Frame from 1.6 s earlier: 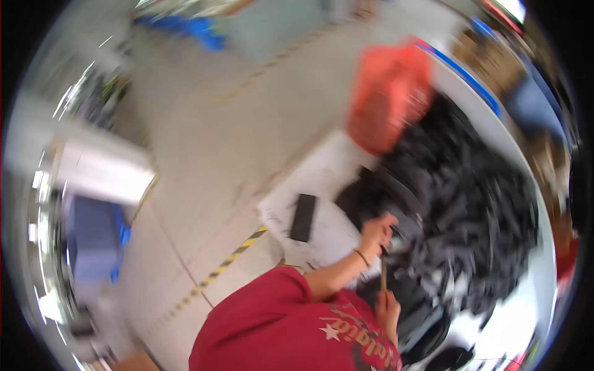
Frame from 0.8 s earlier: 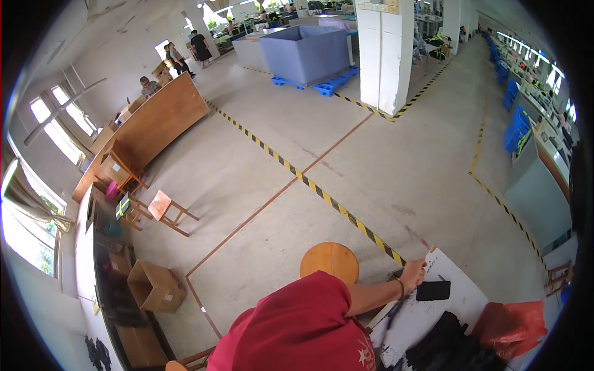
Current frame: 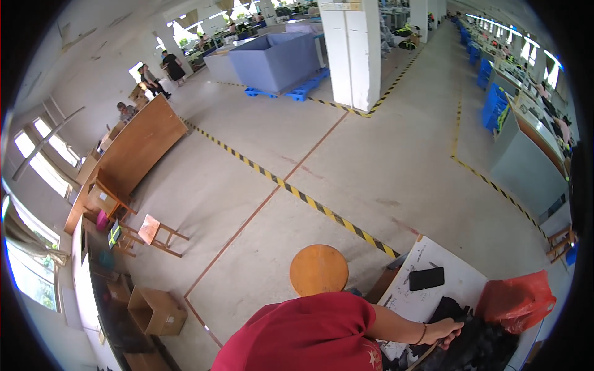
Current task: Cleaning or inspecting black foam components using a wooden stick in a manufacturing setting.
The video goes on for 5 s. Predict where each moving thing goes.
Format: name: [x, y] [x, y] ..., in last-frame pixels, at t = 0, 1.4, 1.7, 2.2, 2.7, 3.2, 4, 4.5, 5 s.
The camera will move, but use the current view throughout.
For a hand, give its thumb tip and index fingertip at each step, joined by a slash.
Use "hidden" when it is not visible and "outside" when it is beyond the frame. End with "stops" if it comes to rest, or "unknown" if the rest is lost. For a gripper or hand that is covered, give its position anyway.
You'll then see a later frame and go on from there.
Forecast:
wooden stick: [422, 357] outside outside outside outside outside [446, 347] [418, 348] [411, 361]
black fabric sleeve: [444, 341] [403, 359] [422, 348] [419, 359] hidden hidden hidden hidden hidden
black fabric sleeve: hidden hidden hidden hidden hidden [448, 349] [448, 346] [447, 340] [433, 357]
left hand: [462, 323]/[455, 335] [440, 327]/[434, 332] [445, 326]/[440, 330] [440, 343]/[439, 345] [446, 345]/[449, 346] [457, 345]/[458, 345] [455, 346]/[451, 349] [455, 342]/[450, 343] [455, 345]/[442, 355]
right hand: [404, 369]/[403, 370] [400, 367]/[405, 365] [407, 360]/[419, 357] outside outside outside [423, 355]/[421, 353] [401, 356]/[398, 354] [393, 367]/[390, 367]

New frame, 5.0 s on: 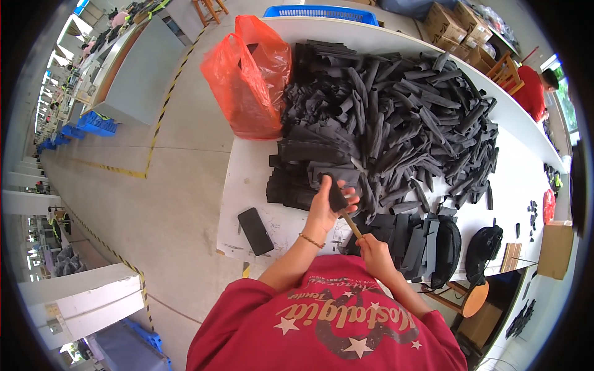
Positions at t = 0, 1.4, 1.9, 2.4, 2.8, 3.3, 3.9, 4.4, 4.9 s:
wooden stick: [349, 222] [440, 137] [385, 194] [362, 189] [341, 207] [351, 225] [386, 154] [452, 134] [381, 190]
black fabric sleeve: [337, 196] [409, 156] hidden hidden hidden hidden hidden hidden hidden
black fabric sleeve: hidden hidden [341, 171] [355, 186] [332, 190] [315, 187] [366, 200] [414, 172] hidden
left hand: [316, 172]/[332, 181] [354, 195]/[352, 192] [345, 172]/[345, 168] [358, 179]/[355, 171] [328, 171]/[335, 176] [291, 156]/[301, 163] [364, 197]/[363, 208] [360, 199]/[357, 198] [343, 170]/[342, 168]
right hand: [360, 244]/[361, 246] [434, 162]/[441, 161] [407, 213]/[410, 210] [369, 207]/[367, 200] [344, 216]/[348, 221] [364, 249]/[369, 244] [374, 184]/[374, 189] [439, 156]/[437, 157] [405, 206]/[405, 202]

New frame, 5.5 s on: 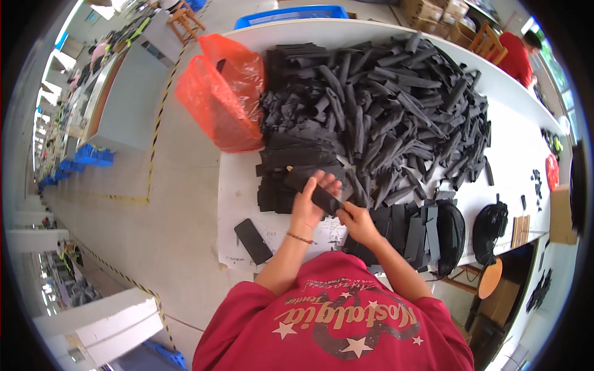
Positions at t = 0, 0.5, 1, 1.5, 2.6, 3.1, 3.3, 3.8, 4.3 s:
wooden stick: [320, 195] [331, 222] [388, 198] [414, 270] [371, 273] [362, 254] [371, 263] [442, 306] [492, 252]
black fabric sleeve: [317, 193] [324, 195] hidden hidden [370, 253] [361, 249] [369, 255] [443, 300] [460, 254]
left hand: [316, 181]/[318, 174] [297, 174]/[305, 176] [273, 184]/[284, 188] [299, 189]/[307, 195] [379, 263]/[380, 261] [338, 236]/[336, 232] [328, 238]/[326, 236] [422, 298]/[437, 291] [453, 249]/[454, 245]
right hand: [340, 213]/[340, 210] [343, 243]/[344, 244] [393, 230]/[395, 230] [390, 280]/[398, 277] [364, 266]/[363, 265] [356, 244]/[354, 250] [367, 255]/[363, 256] [439, 299]/[436, 301] [467, 260]/[464, 258]

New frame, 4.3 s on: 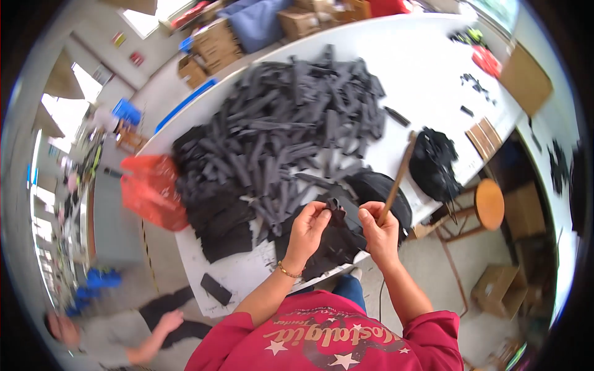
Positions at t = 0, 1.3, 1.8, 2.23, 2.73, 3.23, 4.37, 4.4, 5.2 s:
wooden stick: [396, 184] [217, 139] [205, 179] [207, 175] [228, 178] hidden [265, 208] [266, 208] [229, 224]
black fabric sleeve: [339, 211] [232, 198] [219, 210] [227, 211] [240, 220] hidden hidden hidden hidden
black fabric sleeve: hidden hidden hidden hidden hidden hidden [235, 215] [236, 215] [225, 224]
left hand: [330, 211]/[333, 208] [218, 221]/[221, 221] [211, 209]/[222, 211] [229, 215]/[237, 221] [240, 222]/[247, 229] [237, 214]/[236, 213] [234, 210]/[233, 209] [235, 210]/[234, 209] [217, 220]/[225, 217]
right hand: [361, 212]/[361, 212] [234, 164]/[241, 168] [218, 205]/[225, 207] [222, 199]/[222, 198] [235, 205]/[239, 203] [287, 165]/[292, 161] [283, 205]/[286, 203] [282, 206]/[284, 204] [248, 238]/[245, 229]

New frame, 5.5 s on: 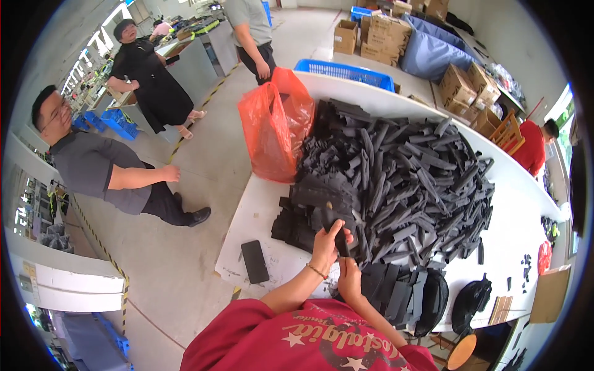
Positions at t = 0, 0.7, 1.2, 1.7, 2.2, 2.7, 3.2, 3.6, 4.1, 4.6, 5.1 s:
wooden stick: [339, 237] [343, 275] [370, 218] [434, 200] [422, 191] [465, 206] [424, 194] [369, 225] [365, 232] [331, 220] [337, 266]
black fabric sleeve: [338, 234] [320, 239] [346, 240] [379, 250] [386, 233] [411, 235] hidden hidden hidden hidden hidden
black fabric sleeve: hidden hidden hidden hidden hidden hidden hidden [331, 209] [338, 217] [329, 220] [317, 234]
left hand: [339, 220]/[344, 224] [308, 205]/[316, 212] [325, 211]/[334, 216] [371, 258]/[369, 269] [385, 236]/[383, 227] [366, 248]/[361, 248] [330, 201]/[329, 200] [330, 200]/[330, 197] [341, 215]/[340, 213] [329, 212]/[334, 209] [312, 201]/[317, 206]
right hand: [343, 262]/[344, 264] [357, 301]/[362, 302] [356, 246]/[359, 245] [405, 224]/[402, 227] [405, 219]/[400, 225] [438, 213]/[434, 217] [425, 216]/[431, 213] [392, 242]/[393, 238] [383, 243]/[383, 239] [345, 249]/[347, 242] [347, 289]/[348, 288]

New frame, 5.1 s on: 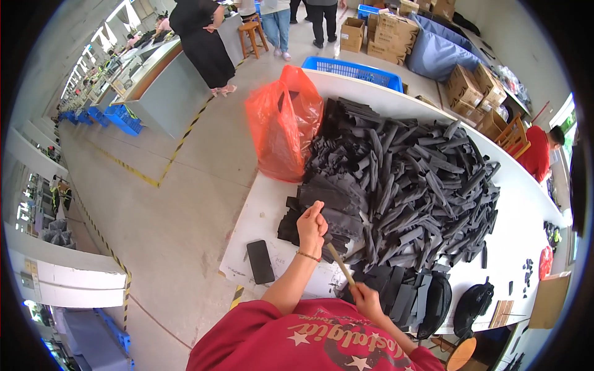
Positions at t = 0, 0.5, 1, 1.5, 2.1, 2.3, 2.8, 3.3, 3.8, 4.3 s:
wooden stick: [343, 267] [364, 234] [399, 210] [457, 183] [451, 206] [430, 205] [385, 246] [380, 248] [359, 228] [340, 226]
black fabric sleeve: [323, 236] [350, 244] [376, 254] [400, 220] [398, 240] hidden hidden hidden hidden hidden
black fabric sleeve: hidden hidden hidden hidden hidden hidden [350, 222] [348, 224] [358, 233] [337, 225]
left hand: [318, 202]/[323, 207] [335, 211]/[340, 216] [381, 251]/[379, 256] [360, 276]/[353, 280] [373, 251]/[370, 257] [357, 233]/[357, 230] [352, 221]/[353, 218] [349, 221]/[349, 219] [371, 238]/[367, 227] [338, 214]/[341, 212]
right hand: [352, 291]/[353, 289] [357, 251]/[360, 252] [389, 238]/[387, 242] [430, 205]/[421, 212] [419, 222]/[416, 226] [429, 228]/[430, 229] [401, 264]/[402, 260] [397, 266]/[398, 262] [369, 257]/[369, 247] [347, 255]/[350, 250]

